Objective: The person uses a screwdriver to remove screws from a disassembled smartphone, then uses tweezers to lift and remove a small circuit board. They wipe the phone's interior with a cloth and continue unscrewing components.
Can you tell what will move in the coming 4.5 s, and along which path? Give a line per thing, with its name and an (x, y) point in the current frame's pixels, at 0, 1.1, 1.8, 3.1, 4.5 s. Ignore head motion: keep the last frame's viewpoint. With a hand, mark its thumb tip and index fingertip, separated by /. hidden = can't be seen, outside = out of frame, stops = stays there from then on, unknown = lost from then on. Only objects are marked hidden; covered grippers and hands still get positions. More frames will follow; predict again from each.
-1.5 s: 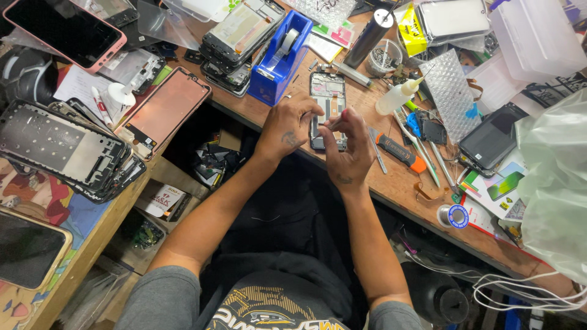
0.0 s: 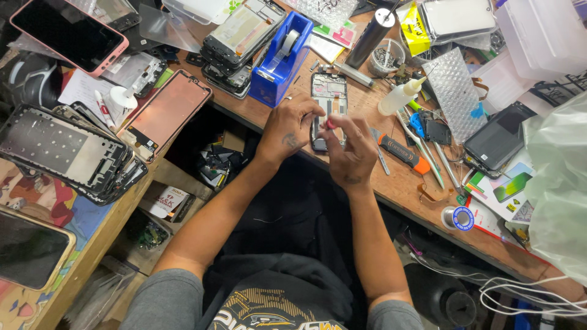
red-capped precision screwdriver: (328, 125) (329, 129) (337, 126) (409, 143) (358, 123)
left hand: (315, 115)/(321, 113) (315, 114)/(320, 112) (315, 115)/(321, 112) (392, 71)/(393, 70) (323, 117)/(326, 112)
right hand: (323, 130)/(332, 113) (318, 136)/(329, 118) (321, 134)/(345, 113) (394, 147)/(437, 137) (333, 146)/(338, 138)

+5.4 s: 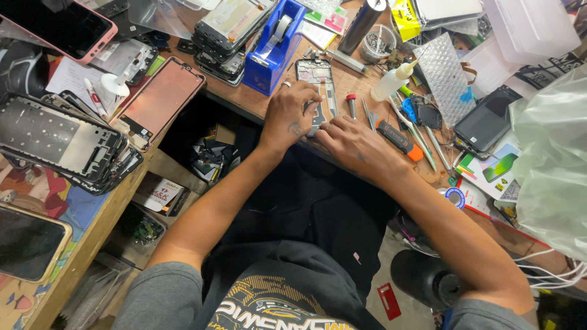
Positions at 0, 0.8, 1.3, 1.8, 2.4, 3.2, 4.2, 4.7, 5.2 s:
left hand: (317, 104)/(318, 99) (317, 106)/(317, 100) (316, 105)/(316, 101) (316, 108)/(318, 101) (313, 132)/(315, 124) (318, 125)/(319, 119) (320, 140)/(322, 112) (324, 140)/(318, 127) (324, 144)/(323, 123)
right hand: (326, 146)/(319, 135) (326, 149)/(326, 141) (327, 145)/(320, 135) (317, 143)/(309, 125) (323, 147)/(321, 136) (335, 140)/(335, 123) (332, 149)/(346, 129) (332, 144)/(349, 131) (306, 200)/(309, 182)

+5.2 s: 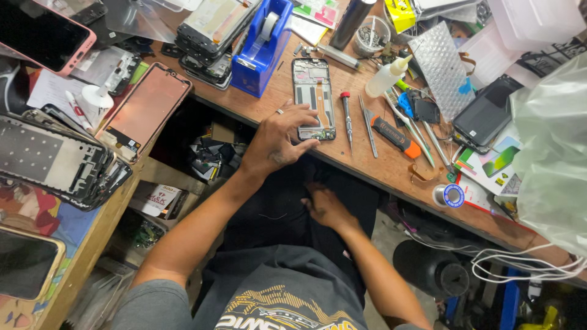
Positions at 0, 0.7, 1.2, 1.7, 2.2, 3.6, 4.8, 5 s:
black plastic phone speaker cover: hidden hidden (272, 188) (229, 162) hidden hidden hidden hidden
left hand: (318, 145)/(315, 123) (251, 133)/(258, 126) (264, 190)/(264, 185) (224, 164)/(221, 157) (235, 141)/(226, 133) (312, 144)/(312, 125) (311, 143)/(309, 129) (311, 144)/(309, 131)
right hand: (303, 199)/(306, 179) (324, 228)/(315, 212) (281, 188)/(282, 182) (282, 177)/(281, 167) (275, 182)/(274, 173) (326, 131)/(323, 117) (318, 136)/(317, 127) (316, 138)/(318, 130)

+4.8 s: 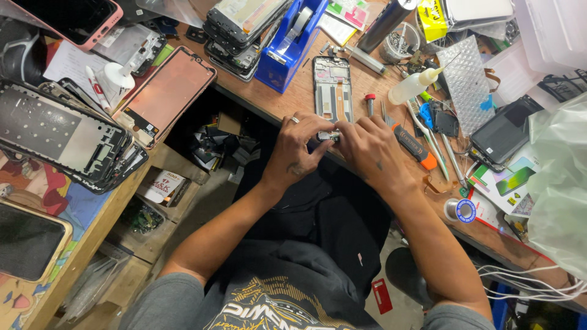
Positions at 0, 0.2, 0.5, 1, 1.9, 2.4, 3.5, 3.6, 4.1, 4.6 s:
left hand: (333, 143)/(332, 128) (332, 143)/(332, 130) (334, 145)/(332, 131) (333, 145)/(333, 136) (331, 145)/(335, 133) (327, 150)/(333, 133) (321, 141)/(332, 117) (328, 146)/(331, 120) (333, 146)/(333, 137) (336, 148)/(332, 140)
right hand: (339, 136)/(339, 126) (337, 138)/(341, 131) (346, 131)/(346, 123) (348, 132)/(354, 120) (354, 140)/(360, 121) (346, 148)/(350, 130) (334, 153)/(340, 138) (346, 144)/(347, 130) (373, 141)/(381, 131) (375, 143)/(380, 130)

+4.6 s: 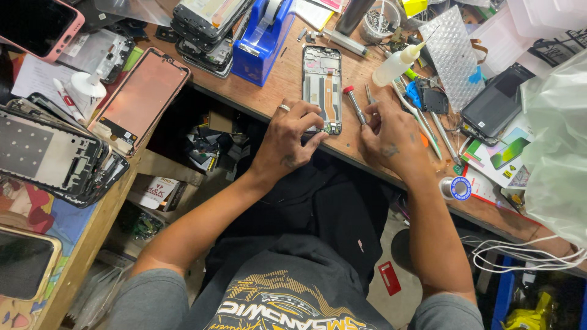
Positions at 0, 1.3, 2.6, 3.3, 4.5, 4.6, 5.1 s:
metal tweezers: (370, 95) (375, 114) (383, 119) stops
right hand: (365, 127)/(369, 113) (382, 129)/(391, 129) (366, 121)/(372, 119) stops

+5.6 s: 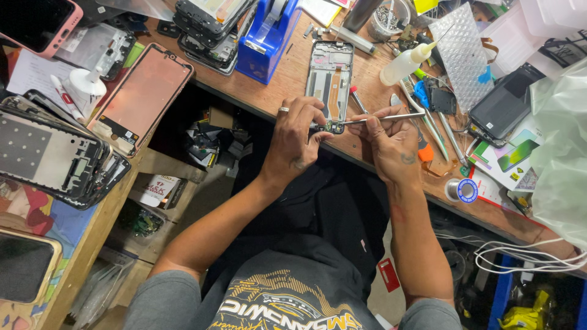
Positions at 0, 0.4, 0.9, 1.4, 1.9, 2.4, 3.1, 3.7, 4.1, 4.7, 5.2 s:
metal tweezers: (385, 118) (384, 120) (384, 120) (389, 122) (397, 100) (376, 102) stops
small green circuit board: (330, 126) (330, 128) (330, 128) (323, 133) (337, 134) (346, 139) (350, 153) (344, 150) (344, 155) (313, 155) (202, 197)
left hand: (331, 135)/(322, 123) (329, 134)/(321, 123) (327, 133)/(322, 124) (321, 134)/(321, 129) (330, 136)/(327, 134) (337, 144)/(335, 141) (344, 159)/(340, 154) (342, 157)/(332, 139) (336, 156)/(331, 141) (302, 159)/(305, 150) (201, 205)/(197, 200)
right hand: (372, 117)/(375, 115) (372, 118)/(375, 116) (372, 119)/(376, 116) (377, 120)/(382, 117) (379, 114)/(396, 89) (380, 124)/(385, 116) (362, 160)/(363, 151) (359, 158)/(366, 141) (356, 156)/(359, 150) (328, 154)/(326, 151) (210, 197)/(208, 188)

